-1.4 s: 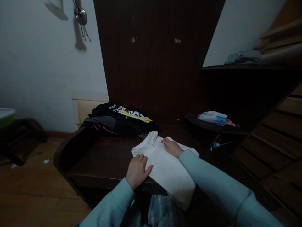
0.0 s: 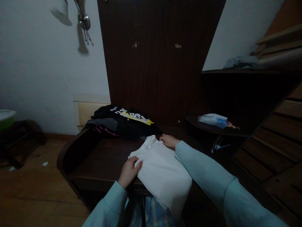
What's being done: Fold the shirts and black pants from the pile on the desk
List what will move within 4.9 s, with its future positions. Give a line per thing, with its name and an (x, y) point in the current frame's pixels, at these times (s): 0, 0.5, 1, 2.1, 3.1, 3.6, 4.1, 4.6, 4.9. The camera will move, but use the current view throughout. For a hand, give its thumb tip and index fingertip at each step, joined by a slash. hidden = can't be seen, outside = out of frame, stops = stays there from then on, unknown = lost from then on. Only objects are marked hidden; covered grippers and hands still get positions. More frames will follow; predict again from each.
white T-shirt: (163, 170) (166, 163) (155, 164) (160, 150) (162, 163) (163, 163) (159, 167) (158, 168) (156, 167)
left hand: (141, 161)/(140, 164) (140, 156)/(140, 160) (129, 154)/(129, 145) (132, 144)/(129, 136) (140, 159)/(141, 146) (142, 144)/(144, 140) (137, 163)/(142, 159) (142, 170)/(145, 166) (140, 170)/(146, 169)
right hand: (164, 141)/(160, 142) (169, 124)/(168, 125) (159, 148)/(156, 139) (185, 149)/(182, 142) (183, 176)/(181, 170) (164, 202)/(156, 185) (144, 156)/(140, 158) (145, 156)/(142, 157) (143, 153)/(141, 153)

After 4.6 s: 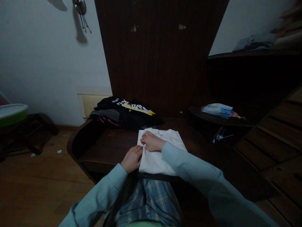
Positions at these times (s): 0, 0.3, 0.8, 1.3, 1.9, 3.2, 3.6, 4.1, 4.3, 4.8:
white T-shirt: (158, 155) (157, 154) (156, 157) (156, 156) (156, 154) (163, 156) (156, 148) stops
left hand: (143, 157)/(146, 153) (142, 157)/(147, 156) (141, 156)/(147, 152) (137, 159)/(139, 157) (145, 169)/(148, 169) (145, 161)/(148, 155) (138, 147)/(141, 146) (134, 153)/(140, 147) (136, 156)/(140, 148) (137, 155)/(139, 151)
right hand: (146, 145)/(144, 145) (144, 142)/(143, 142) (143, 137)/(143, 137) (146, 136)/(144, 134) (144, 128)/(143, 127) (171, 138)/(169, 133) (170, 132)/(166, 130) (178, 146)/(179, 152) (179, 149)/(176, 151) (174, 157)/(169, 154)

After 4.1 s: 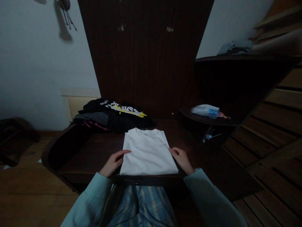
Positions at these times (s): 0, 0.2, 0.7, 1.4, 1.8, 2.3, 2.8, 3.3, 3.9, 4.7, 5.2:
left hand: (123, 160)/(130, 152) (125, 163)/(130, 153) (127, 161)/(129, 157) (131, 162)/(135, 156) (132, 163)/(136, 161) (131, 162)/(135, 158) (132, 162)/(136, 158) (133, 163)/(136, 158) (130, 161)/(136, 157) (126, 160)/(131, 161) (127, 156)/(125, 164)
right hand: (169, 149)/(170, 155) (170, 152)/(167, 154) (165, 160)/(160, 157) (163, 158)/(159, 157) (164, 154)/(159, 156) (170, 152)/(166, 153) (165, 155)/(161, 152) (163, 158)/(159, 154) (163, 158)/(159, 154) (172, 154)/(169, 158) (168, 160)/(173, 167)

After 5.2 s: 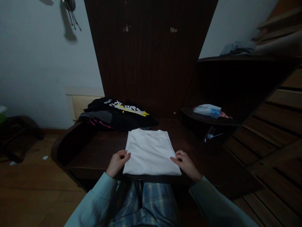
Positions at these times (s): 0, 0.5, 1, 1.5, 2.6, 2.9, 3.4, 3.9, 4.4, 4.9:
left hand: (131, 153)/(128, 161) (131, 164)/(130, 168) (130, 160)/(128, 164) (126, 159)/(123, 164) (127, 151)/(124, 160) (134, 142)/(131, 150) (132, 146)/(133, 147) (133, 147)/(129, 146) (132, 144)/(129, 144) (130, 142)/(128, 144)
right hand: (170, 158)/(175, 165) (172, 163)/(177, 169) (174, 164)/(175, 168) (176, 160)/(179, 165) (176, 147)/(175, 149) (165, 142)/(169, 147) (166, 143)/(168, 148) (168, 151)/(164, 145) (168, 145)/(168, 144) (166, 145)/(169, 146)

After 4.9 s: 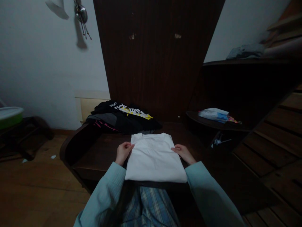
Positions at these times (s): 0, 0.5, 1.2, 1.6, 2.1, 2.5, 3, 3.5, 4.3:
left hand: (134, 145)/(131, 147) (134, 147)/(129, 147) (135, 137)/(133, 135) (135, 137)/(134, 135) (133, 134)/(133, 134) (135, 135)/(134, 133) (137, 133)/(136, 135) (134, 134)/(135, 133) (135, 141)/(135, 137)
right hand: (170, 149)/(173, 151) (170, 149)/(175, 150) (170, 137)/(169, 138) (169, 140)/(170, 137) (170, 138)/(171, 138) (170, 140)/(171, 137) (170, 140)/(170, 138) (170, 139)/(172, 137) (170, 146)/(172, 141)

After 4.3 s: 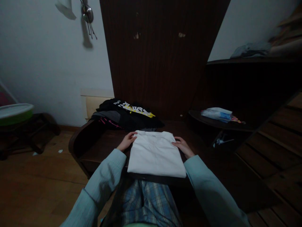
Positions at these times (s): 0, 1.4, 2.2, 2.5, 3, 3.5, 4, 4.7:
left hand: (138, 137)/(137, 134) (138, 138)/(135, 137) (136, 141)/(133, 133) (136, 143)/(136, 135) (137, 143)/(136, 143) (136, 144)/(137, 141) (134, 146)/(134, 139) (131, 151)/(131, 145)
right hand: (172, 143)/(173, 139) (171, 144)/(173, 140) (174, 146)/(174, 143) (173, 148)/(174, 143) (173, 148)/(174, 143) (175, 147)/(175, 143) (176, 152)/(176, 144) (181, 156)/(178, 150)

